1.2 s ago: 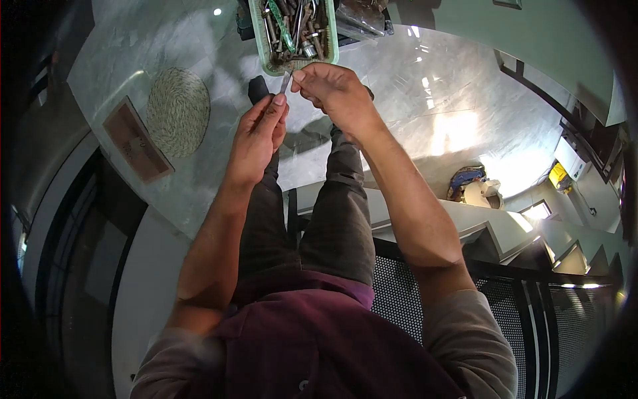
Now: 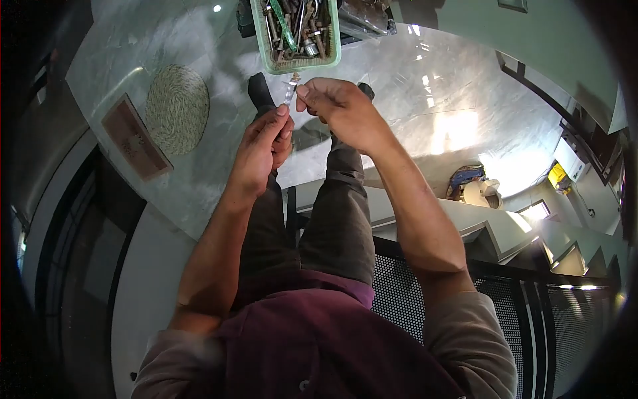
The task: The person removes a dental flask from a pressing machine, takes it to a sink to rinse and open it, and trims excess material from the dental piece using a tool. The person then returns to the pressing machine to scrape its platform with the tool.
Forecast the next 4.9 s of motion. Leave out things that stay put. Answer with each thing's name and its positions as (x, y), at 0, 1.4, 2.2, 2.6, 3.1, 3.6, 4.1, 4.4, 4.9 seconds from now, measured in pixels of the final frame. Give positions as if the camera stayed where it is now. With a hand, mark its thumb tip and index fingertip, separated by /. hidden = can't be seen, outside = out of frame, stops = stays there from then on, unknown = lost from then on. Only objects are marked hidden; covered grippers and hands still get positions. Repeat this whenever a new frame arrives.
flat metal knife with dark handle: (287, 101) (292, 111) (271, 112) (285, 26) (291, 17) hidden hidden hidden hidden
slim pointed metal tool: hidden hidden (348, 74) (371, 133) (419, 156) (450, 169) (477, 166) hidden hidden
left hand: (281, 105)/(285, 133) (286, 115)/(287, 143) (267, 108)/(288, 120) (287, 33)/(282, 27) (282, 23)/(276, 10) (363, 18)/outside (310, 129)/(303, 111) (278, 147)/(270, 136) (367, 147)/(356, 138)
right hand: (300, 86)/(306, 110) (307, 99)/(310, 104) (350, 83)/(339, 73) (374, 104)/(361, 95) (416, 160)/(409, 152) (448, 170)/(440, 162) (479, 172)/(474, 161) unknown

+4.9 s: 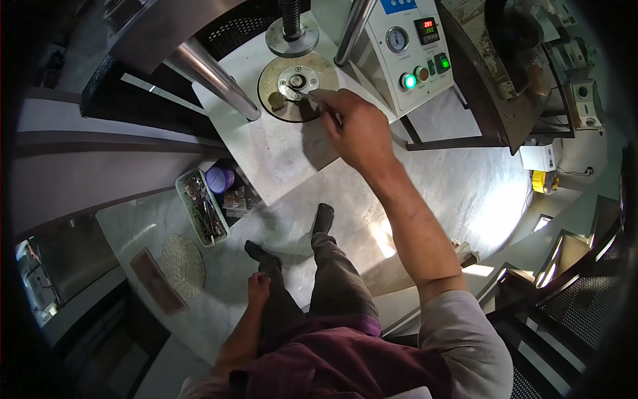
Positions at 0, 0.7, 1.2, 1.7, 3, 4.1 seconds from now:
slim pointed metal tool: (311, 100) (287, 127) (278, 144) (457, 82) (371, 248) (322, 280)
small brass cylinder: (277, 101) (260, 127) (258, 132) stops
left hand: (266, 276)/(261, 272) (265, 281)/(261, 280) (264, 283)/(261, 281) (262, 283)/(259, 281) (265, 275)/(266, 276) (199, 348)/(207, 345)
right hand: (328, 112)/(322, 95) (311, 140)/(300, 119) (302, 160)/(292, 140) (431, 75)/(442, 88) (371, 251)/(366, 251) (320, 282)/(319, 284)

